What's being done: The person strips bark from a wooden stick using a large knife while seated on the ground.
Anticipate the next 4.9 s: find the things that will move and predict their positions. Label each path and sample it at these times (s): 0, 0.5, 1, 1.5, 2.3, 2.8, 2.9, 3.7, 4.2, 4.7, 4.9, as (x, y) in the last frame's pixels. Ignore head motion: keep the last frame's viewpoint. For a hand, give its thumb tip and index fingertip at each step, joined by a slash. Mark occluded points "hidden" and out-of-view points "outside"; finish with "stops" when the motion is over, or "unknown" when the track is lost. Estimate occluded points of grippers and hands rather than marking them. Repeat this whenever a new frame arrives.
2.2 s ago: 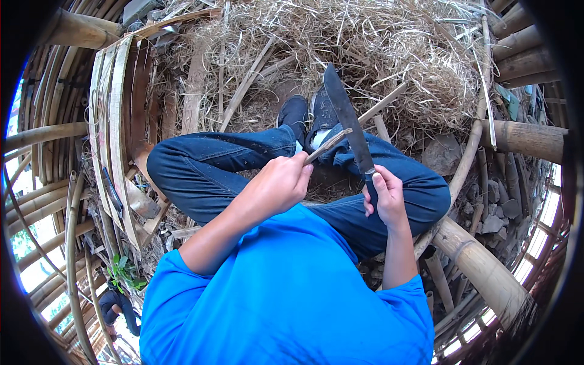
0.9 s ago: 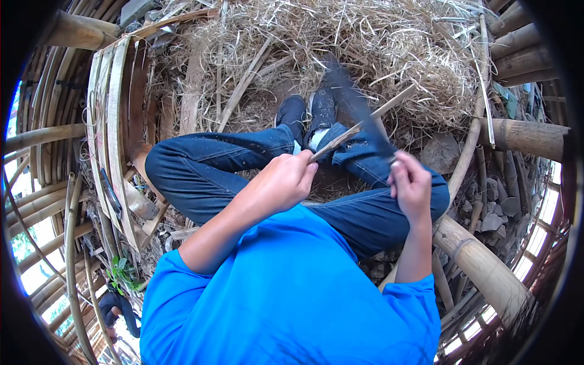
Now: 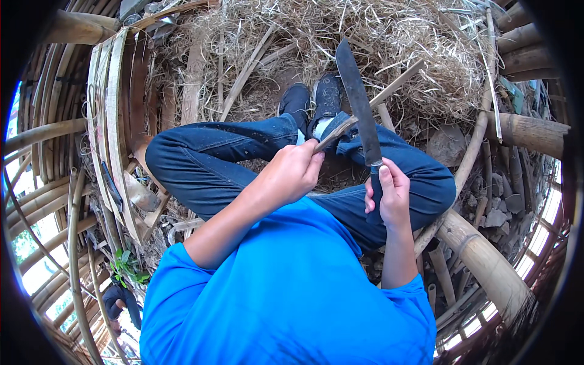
large knife with black handle: (365, 119) (361, 118) (356, 114) (355, 114) (369, 116) (322, 134) (323, 133) (326, 131) (335, 127) (370, 114) (378, 100)
thin wooden stick: (352, 120) (357, 123) (353, 121) (352, 121) (352, 116) (350, 128) (351, 130) (350, 133) (353, 133) (350, 140) (344, 132)
left hand: (321, 152)/(314, 154) (321, 151)/(313, 151) (321, 148)/(314, 150) (323, 146)/(315, 149) (320, 145)/(311, 148) (318, 155)/(310, 160) (319, 156)/(310, 161) (320, 159)/(309, 163) (319, 158)/(311, 161) (320, 163)/(309, 166) (314, 159)/(304, 164)
right hand: (381, 164)/(366, 157) (382, 164)/(370, 156) (376, 161)/(367, 151) (372, 158)/(358, 151) (370, 173)/(382, 158) (345, 172)/(353, 162) (347, 172)/(356, 163) (346, 168)/(356, 168) (349, 166)/(360, 167) (379, 154)/(386, 158) (381, 148)/(387, 155)

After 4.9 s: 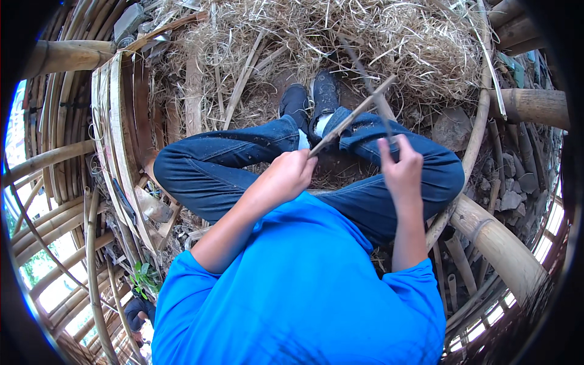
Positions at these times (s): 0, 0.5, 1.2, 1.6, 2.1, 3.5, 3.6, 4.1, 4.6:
large knife with black handle: (371, 91) (322, 117) (314, 116) (360, 84) (309, 116) (304, 96) (298, 99) (337, 78) (361, 63)
thin wooden stick: (341, 127) (347, 121) (343, 117) (322, 106) (340, 109) (331, 98) (337, 106) (332, 113) (330, 125)
left hand: (314, 158)/(305, 164) (315, 152)/(308, 157) (306, 153)/(299, 155) (304, 146)/(298, 156) (308, 149)/(305, 151) (299, 148)/(295, 158) (301, 154)/(297, 158) (298, 162)/(296, 163) (299, 167)/(293, 170)
right hand: (380, 139)/(387, 145) (362, 145)/(370, 144) (359, 143)/(367, 140) (382, 136)/(392, 137) (360, 144)/(367, 137) (359, 134)/(370, 128) (350, 135)/(360, 129) (374, 120)/(382, 117) (395, 101)/(400, 103)

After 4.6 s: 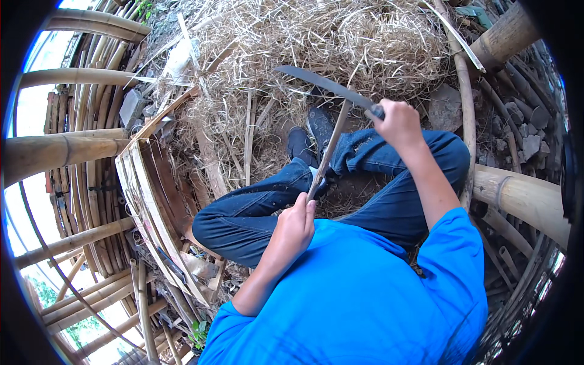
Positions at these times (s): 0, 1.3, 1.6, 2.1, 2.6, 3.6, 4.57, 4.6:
large knife with black handle: (338, 89) (314, 148) (315, 151) (369, 67) (336, 109) (318, 152) (313, 160) (315, 159)
thin wooden stick: (328, 155) (330, 157) (331, 157) (296, 140) (319, 155) (333, 157) (338, 160) (338, 159)
left hand: (313, 199)/(310, 203) (313, 193)/(309, 199) (312, 193)/(306, 200) (291, 192)/(291, 202) (304, 181)/(308, 200) (321, 194)/(312, 202) (324, 198)/(320, 212) (324, 200)/(319, 212)
right hand: (380, 110)/(385, 110) (356, 166)/(363, 163) (360, 158)/(364, 154) (382, 106)/(387, 110) (348, 157)/(357, 153) (366, 163)/(369, 161) (357, 173)/(362, 170) (360, 168)/(365, 165)

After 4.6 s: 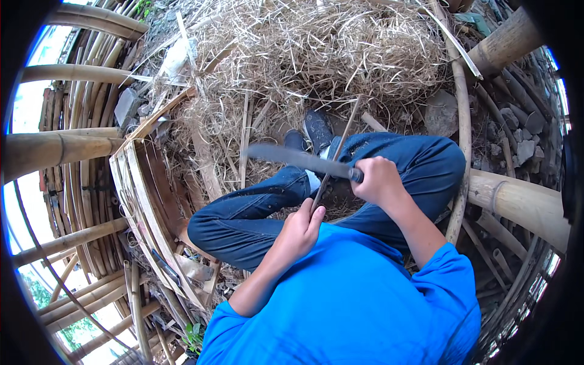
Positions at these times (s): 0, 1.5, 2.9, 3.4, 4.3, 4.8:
large knife with black handle: (310, 162) (336, 123) (325, 135) (318, 141) (339, 113) (358, 105)
thin wooden stick: (334, 162) (328, 172) (326, 172) (325, 171) (325, 180) (343, 175)
left hand: (320, 203)/(314, 215) (313, 217)/(307, 219) (330, 228)/(313, 221) (326, 232)/(308, 227) (312, 234)/(299, 232) (327, 218)/(311, 223)
right hand: (356, 172)/(361, 169) (374, 147)/(379, 146) (362, 164)/(367, 163) (363, 158)/(368, 156) (370, 144)/(374, 144) (367, 145)/(374, 139)

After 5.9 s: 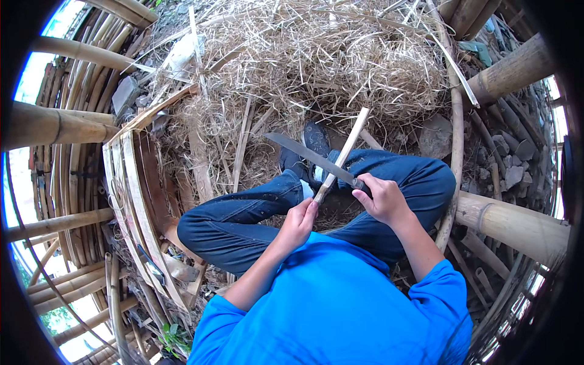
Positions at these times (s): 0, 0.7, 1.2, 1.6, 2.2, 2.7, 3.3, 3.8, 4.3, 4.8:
large knife with black handle: (324, 163) (326, 161) (320, 139) (327, 130) (332, 128) (351, 107) (376, 65) (377, 174) (335, 136) (329, 134)
thin wooden stick: (331, 178) (334, 173) (329, 164) (333, 167) (335, 173) (341, 181) (347, 182) (335, 159) (337, 162) (329, 163)
left hand: (316, 199)/(316, 212) (320, 200)/(315, 210) (313, 196)/(309, 207) (315, 200)/(310, 211) (312, 212)/(306, 222) (316, 223)/(308, 231) (318, 219)/(313, 229) (318, 192)/(316, 207) (315, 200)/(308, 208) (308, 206)/(301, 216)
right hand: (353, 190)/(360, 180) (356, 183)/(369, 176) (353, 170)/(365, 165) (357, 166)/(370, 160) (370, 153)/(381, 151) (380, 148)/(391, 147) (401, 105)/(405, 112) (373, 179)/(376, 171) (367, 176)/(375, 159) (363, 173)/(369, 155)

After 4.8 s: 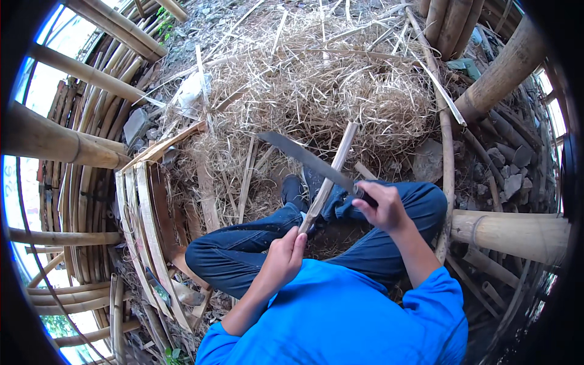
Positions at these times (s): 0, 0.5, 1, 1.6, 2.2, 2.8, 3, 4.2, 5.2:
large knife with black handle: (322, 168) (330, 161) (342, 143) (300, 194) (319, 164) (296, 188) (296, 188) (301, 193) (314, 187)
left hand: (305, 233)/(300, 242) (303, 237)/(299, 247) (300, 229)/(299, 237) (300, 220)/(298, 236) (297, 227)/(295, 241) (297, 227)/(295, 239) (298, 228)/(296, 239) (310, 226)/(310, 241) (311, 233)/(311, 251)
right hand: (353, 200)/(359, 184) (358, 192)/(363, 177) (362, 178)/(367, 171) (337, 208)/(349, 201) (347, 187)/(364, 184) (333, 203)/(351, 196) (336, 194)/(354, 190) (331, 214)/(348, 209) (345, 199)/(364, 197)

